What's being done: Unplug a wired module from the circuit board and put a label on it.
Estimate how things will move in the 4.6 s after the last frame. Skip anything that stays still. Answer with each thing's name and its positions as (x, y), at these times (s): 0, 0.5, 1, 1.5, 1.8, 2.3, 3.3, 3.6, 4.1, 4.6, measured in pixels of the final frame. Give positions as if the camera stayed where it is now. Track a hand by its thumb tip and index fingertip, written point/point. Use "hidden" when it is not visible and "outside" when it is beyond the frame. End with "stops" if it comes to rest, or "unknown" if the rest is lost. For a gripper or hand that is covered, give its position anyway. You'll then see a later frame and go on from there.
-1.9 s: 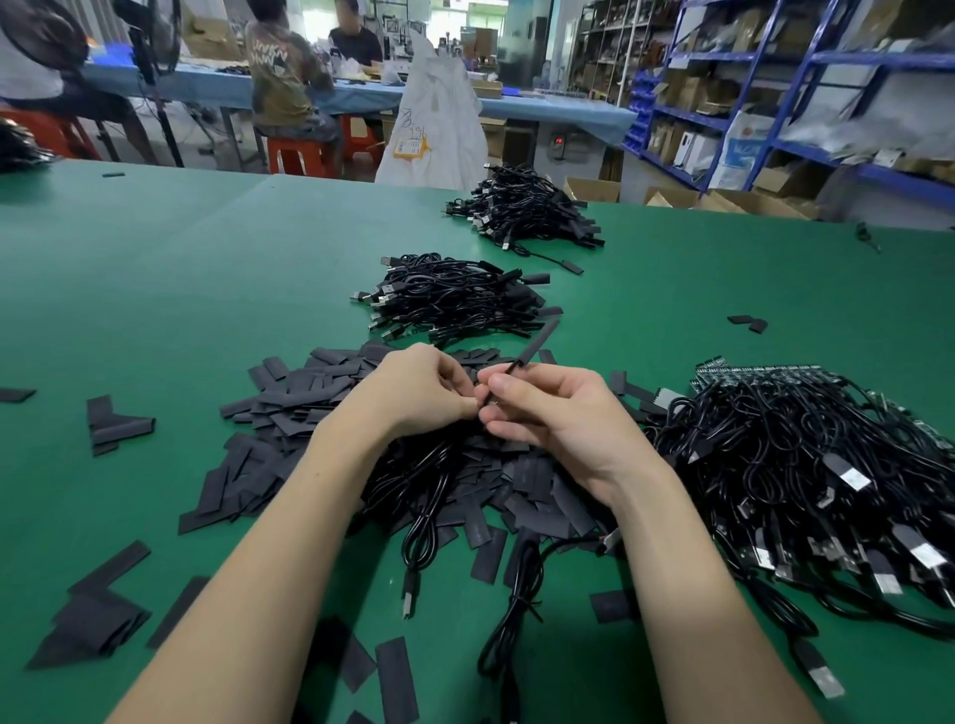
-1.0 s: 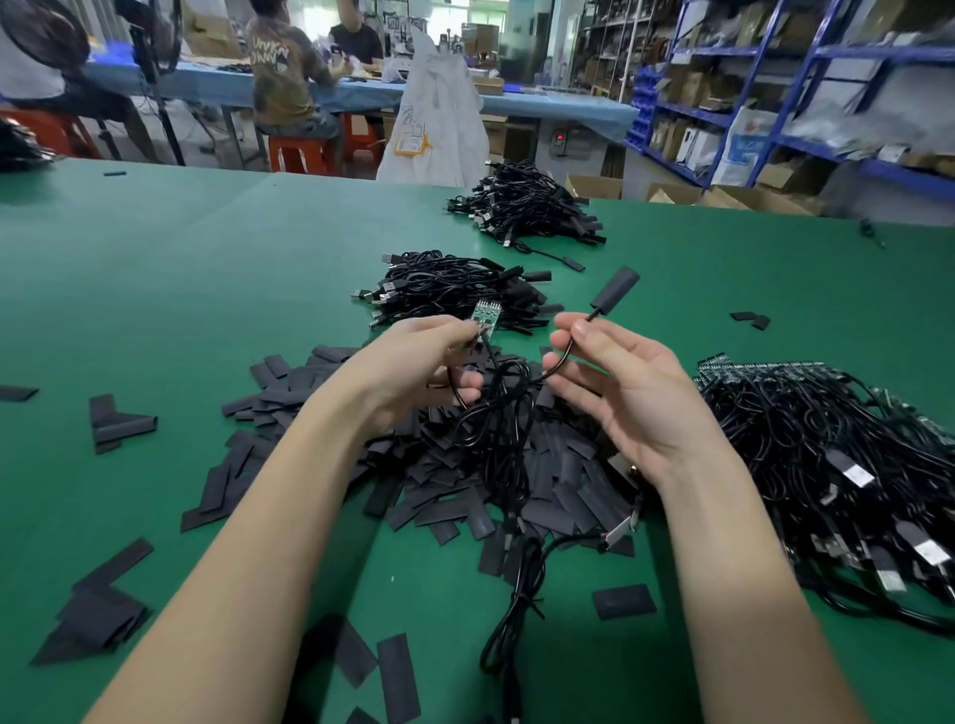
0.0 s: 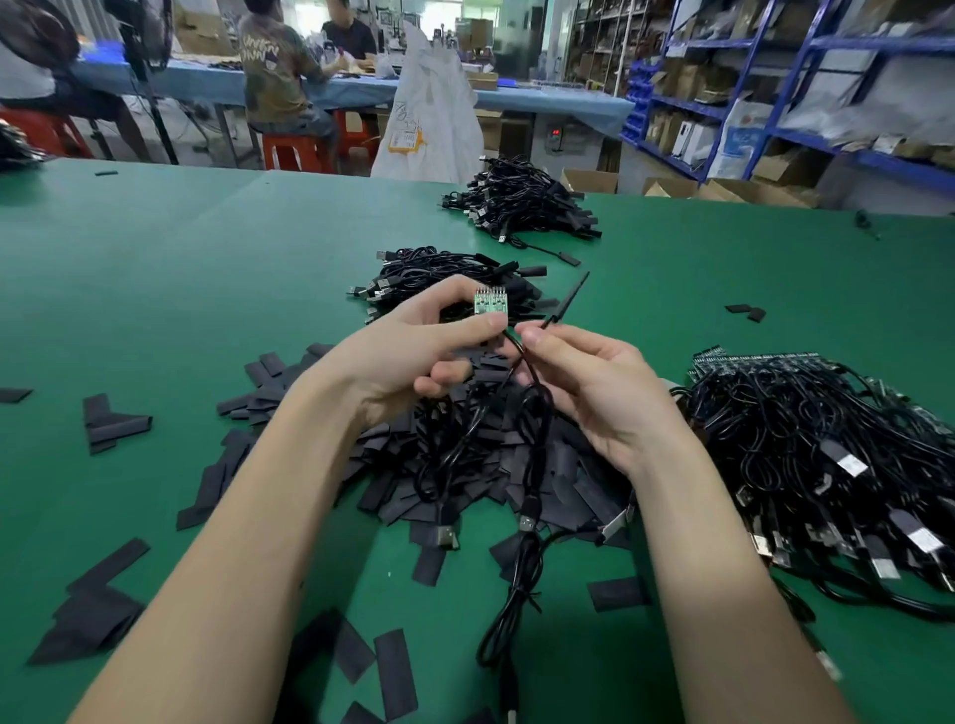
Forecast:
black USB cable with sleeved module: (534, 396) (528, 292) (455, 303) (430, 245) (428, 261) hidden hidden hidden hidden hidden
black USB cable with small green module: (500, 381) (537, 330) (471, 341) (534, 349) (511, 349) (515, 354) (490, 336) (433, 355) (424, 314) (474, 329)
black USB cable with small green module: (436, 440) (425, 430) (411, 410) (419, 408) (416, 405) (434, 417) (428, 432) stops
flat black label sleeve: hidden hidden hidden hidden hidden hidden hidden hidden (497, 419) (532, 343)
left hand: (510, 318)/(495, 315) (469, 318)/(456, 325) (456, 285)/(465, 282) (496, 307)/(486, 325) (466, 299)/(460, 296) (485, 307)/(475, 298) (470, 280)/(473, 284) (446, 289)/(446, 287) (432, 281)/(441, 278) (498, 329)/(504, 318)
right hand: (522, 338)/(512, 334) (546, 205)/(552, 206) (435, 256)/(430, 255) (460, 199)/(465, 200) (461, 251)/(473, 258) (480, 306)/(485, 301) (497, 275)/(510, 275) (484, 338)/(486, 341) (484, 416)/(480, 416) (536, 345)/(536, 343)

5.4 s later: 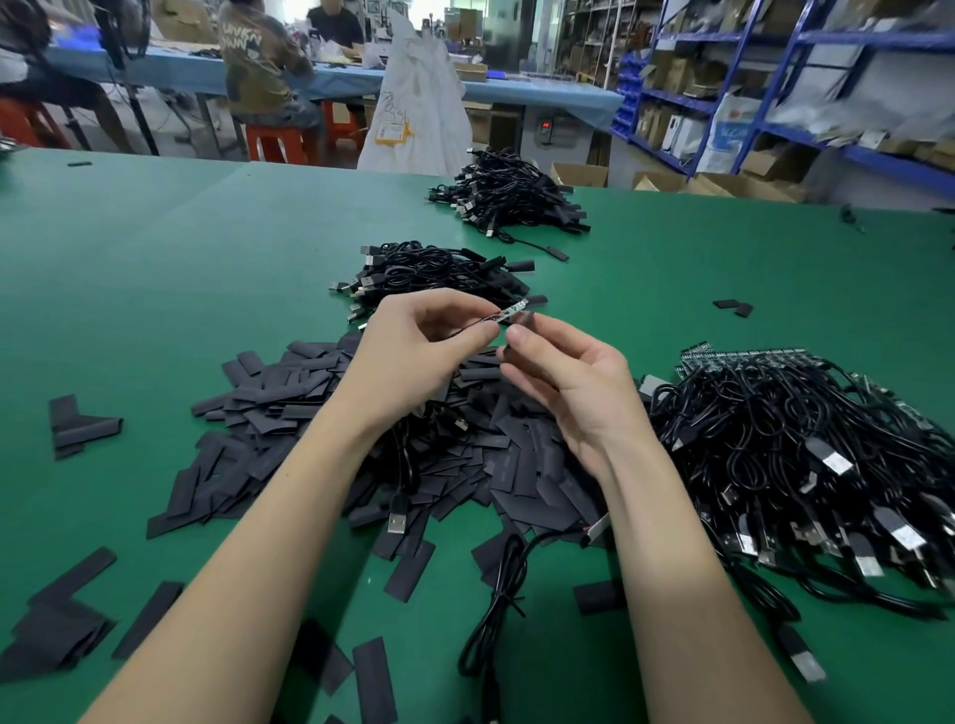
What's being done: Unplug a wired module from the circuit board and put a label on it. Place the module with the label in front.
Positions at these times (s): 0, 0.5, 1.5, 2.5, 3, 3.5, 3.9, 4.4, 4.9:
black USB cable with small green module: (470, 325) (480, 330) (493, 330) (501, 335) (508, 329) (504, 329) (504, 327) (479, 334) (480, 251)
flat black label sleeve: (521, 324) (565, 307) (554, 310) (540, 314) (538, 307) (531, 310) (546, 313) (572, 308) (581, 234)
left hand: (493, 329)/(500, 319) (500, 336)/(506, 325) (503, 338)/(512, 321) (509, 343)/(508, 330) (514, 340)/(507, 329) (512, 340)/(504, 331) (503, 323)/(501, 290) (485, 362)/(482, 318) (480, 258)/(482, 246)
right hand: (507, 336)/(512, 321) (551, 312)/(556, 299) (551, 315)/(545, 302) (532, 316)/(528, 310) (528, 305)/(545, 276) (520, 310)/(533, 286) (540, 309)/(561, 284) (563, 304)/(574, 289) (600, 298)/(592, 297)

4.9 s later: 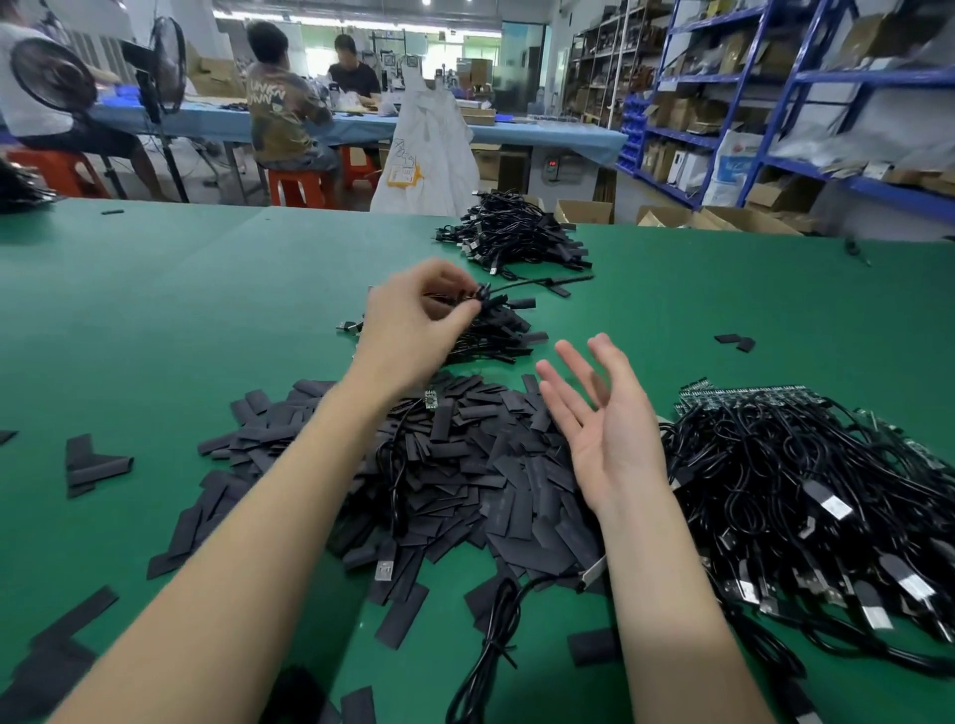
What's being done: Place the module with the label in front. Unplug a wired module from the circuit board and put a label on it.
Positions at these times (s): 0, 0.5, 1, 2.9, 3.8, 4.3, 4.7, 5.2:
black USB cable with small green module: (475, 296) (447, 296) (435, 305) hidden hidden hidden hidden hidden
black USB cable with small green module: (394, 463) (394, 463) (384, 473) (392, 443) (384, 481) (384, 482) (388, 486) (388, 492)
flat black label sleeve: (570, 279) (519, 303) stops
flat black label sleeve: hidden hidden hidden (416, 372) (501, 396) stops
left hand: (476, 302)/(477, 290) (436, 283)/(441, 271) (420, 401)/(429, 398) (499, 414)/(503, 410) (465, 401)/(470, 395) (466, 402)/(472, 395) (477, 406)/(486, 398) (479, 406)/(496, 400)
right hand: (591, 339)/(585, 337) (582, 347)/(570, 347) (559, 360)/(547, 363) (420, 359)/(410, 358) (488, 413)/(494, 386) (488, 412)/(498, 388) (483, 416)/(486, 392) (480, 415)/(481, 392)

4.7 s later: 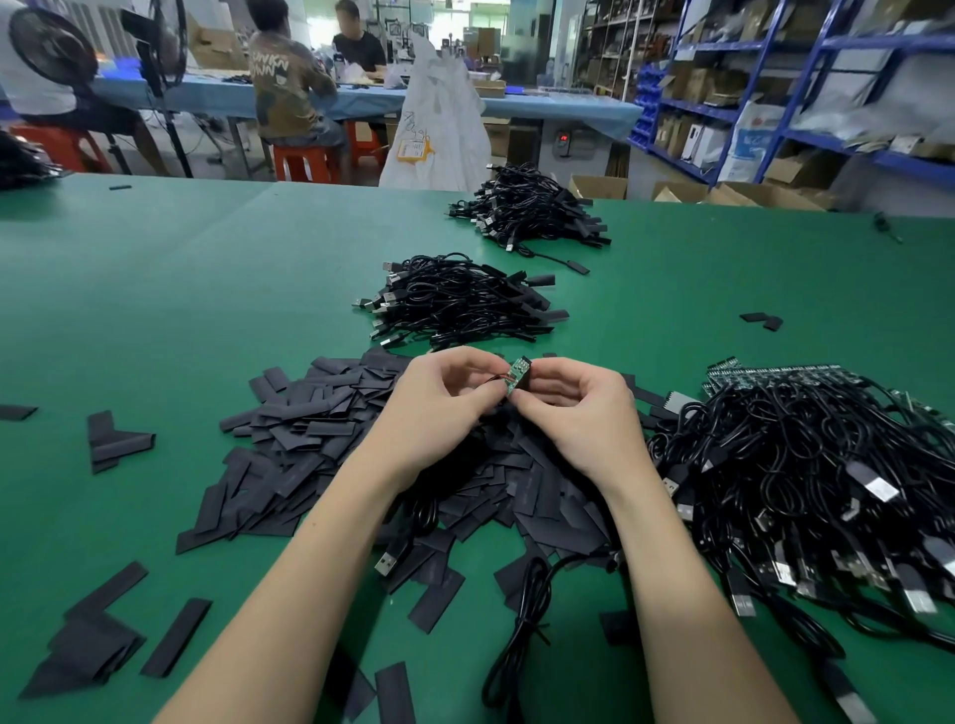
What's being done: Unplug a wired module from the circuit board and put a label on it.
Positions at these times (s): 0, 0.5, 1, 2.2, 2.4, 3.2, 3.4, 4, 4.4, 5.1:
flat black label sleeve: (527, 375) (525, 377) (522, 379) (564, 345) (560, 354) (562, 355) (557, 357) (556, 353) (547, 365) (550, 350)
right hand: (508, 395)/(512, 370) (507, 394)/(508, 370) (504, 397)/(508, 372) (552, 352)/(547, 331) (552, 359)/(544, 337) (554, 361)/(547, 339) (548, 363)/(540, 341) (545, 361)/(539, 334) (545, 370)/(531, 347) (545, 354)/(539, 336)

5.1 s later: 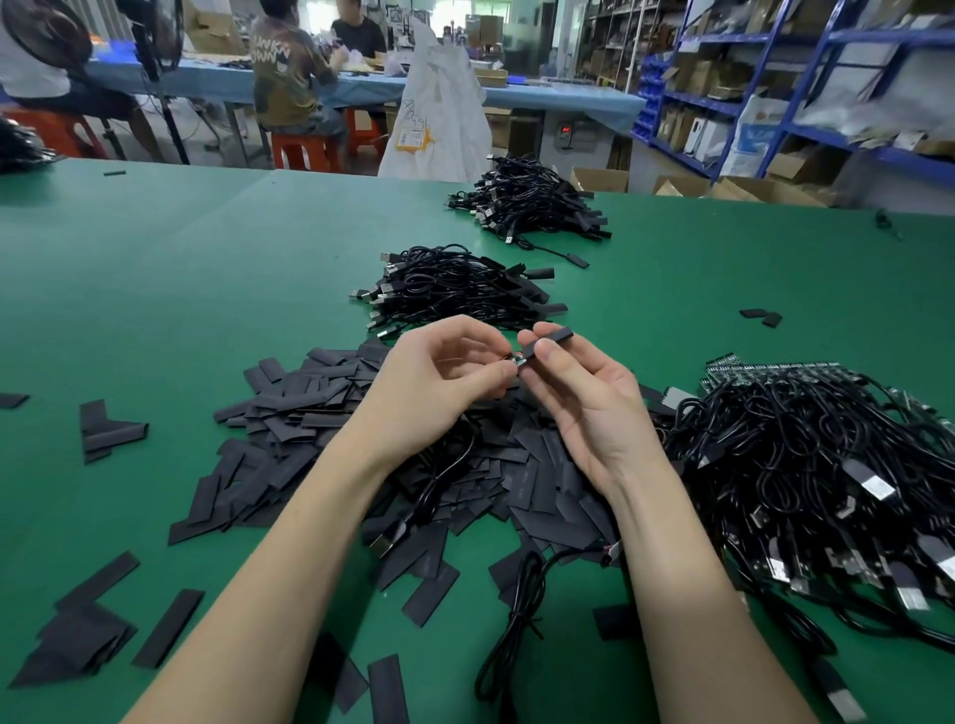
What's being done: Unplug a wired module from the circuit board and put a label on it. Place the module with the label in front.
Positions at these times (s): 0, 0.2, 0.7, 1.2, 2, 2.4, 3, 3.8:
black USB cable with small green module: (452, 448) (456, 450) (458, 455) (462, 451) (464, 448) (465, 442) (466, 442) (475, 266)
flat black label sleeve: (546, 343) (553, 340) (548, 343) (544, 344) (541, 345) (538, 334) (538, 336) (530, 245)
left hand: (513, 369)/(507, 355) (518, 367)/(521, 358) (524, 362)/(527, 355) (513, 368)/(510, 359) (517, 371)/(513, 360) (516, 361)/(513, 351) (518, 361)/(511, 348) (497, 230)/(504, 234)
right hand: (541, 347)/(535, 329) (547, 343)/(541, 329) (544, 346)/(532, 329) (542, 344)/(530, 329) (537, 346)/(527, 332) (531, 333)/(547, 303) (530, 335)/(546, 307) (581, 324)/(568, 323)

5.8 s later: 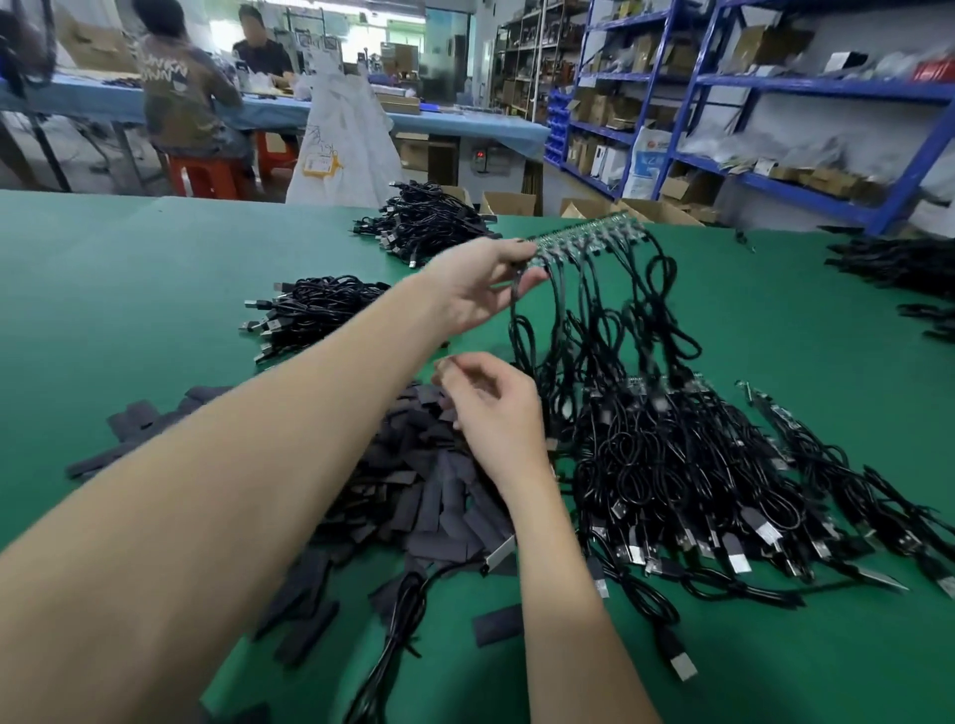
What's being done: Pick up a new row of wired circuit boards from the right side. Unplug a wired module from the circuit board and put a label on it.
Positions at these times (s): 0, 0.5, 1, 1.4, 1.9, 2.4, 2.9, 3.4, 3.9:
row of green circuit boards with black cables: (597, 306) (386, 245) (286, 321) (207, 358) (240, 451) (218, 462) (228, 452) (178, 463) (178, 463)
black USB cable with small green module: hidden hidden hidden (337, 360) (326, 450) (319, 483) (322, 475) (353, 437) (344, 452)
left hand: (537, 259)/(540, 256) (339, 168)/(343, 167) (242, 249)/(236, 240) (186, 258)/(202, 267) (352, 306)/(324, 349) (359, 312)/(324, 377) (351, 315)/(320, 378) (377, 385)/(370, 380) (371, 392)/(364, 388)
right hand: (447, 357)/(439, 370) (518, 306)/(507, 349) (377, 244)/(388, 241) (309, 315)/(313, 313) (339, 369)/(345, 371) (345, 376)/(357, 374) (339, 376)/(348, 376) (394, 359)/(395, 366) (413, 455)/(436, 448)

